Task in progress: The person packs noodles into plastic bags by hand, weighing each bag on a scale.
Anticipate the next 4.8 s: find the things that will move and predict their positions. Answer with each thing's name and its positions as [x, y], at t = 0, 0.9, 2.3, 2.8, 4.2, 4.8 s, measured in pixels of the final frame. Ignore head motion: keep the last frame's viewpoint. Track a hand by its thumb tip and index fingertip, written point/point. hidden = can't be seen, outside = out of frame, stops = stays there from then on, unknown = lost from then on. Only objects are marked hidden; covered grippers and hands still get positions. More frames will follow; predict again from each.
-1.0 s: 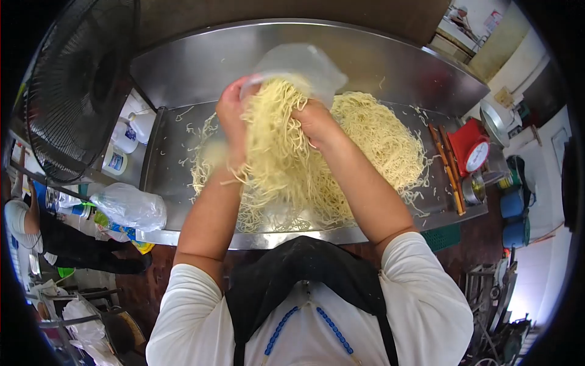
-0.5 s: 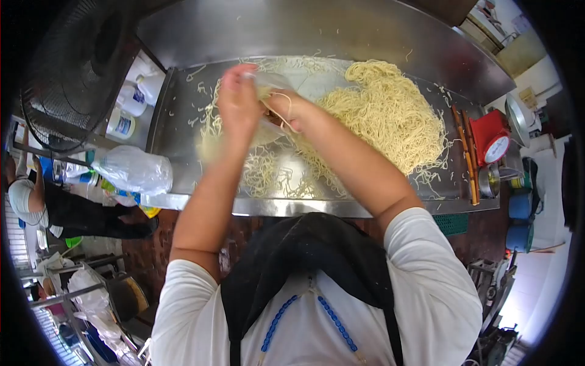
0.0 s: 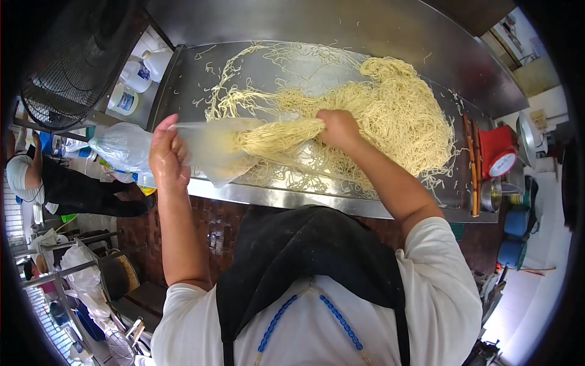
clear plastic bag: [218, 148] [242, 152] [238, 135] [245, 141] [263, 162] [258, 149]
bunch of yellow noodles: [270, 137] [246, 102] [242, 136] [255, 141] [268, 149] [257, 144]
left hand: [175, 127]/[178, 115] [216, 89]/[222, 67] [216, 104]/[223, 99] [220, 127]/[225, 109] [275, 138]/[270, 144] [232, 166]/[228, 161]
right hand: [317, 133]/[318, 122] [368, 131]/[370, 115] [252, 145]/[250, 140] [307, 147]/[307, 141] [246, 105]/[254, 114] [323, 91]/[333, 99]

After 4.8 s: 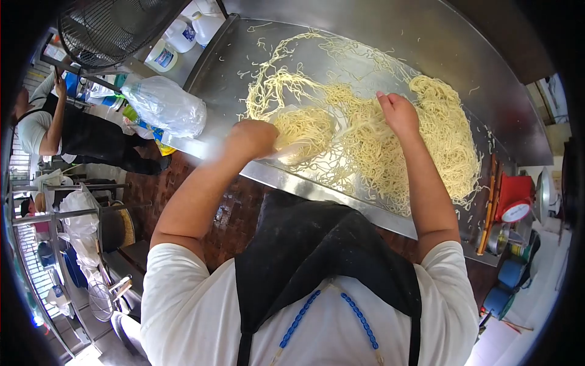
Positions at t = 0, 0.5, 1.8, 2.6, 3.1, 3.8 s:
clear plastic bag: [302, 135] [292, 134] [299, 161] [287, 140] [303, 138] [420, 272]
bunch of yellow noodles: [302, 131] [292, 143] [305, 169] [281, 141] [300, 139] [415, 277]
left hand: [272, 147]/[267, 141] [271, 103]/[280, 92] [312, 135]/[298, 144] [276, 120]/[286, 106] [278, 116]/[287, 117] [410, 222]/[414, 230]
right hand: [378, 97]/[384, 106] [327, 137]/[326, 123] [323, 148]/[322, 148] [293, 145]/[295, 139] [336, 132]/[342, 113] [448, 276]/[448, 269]

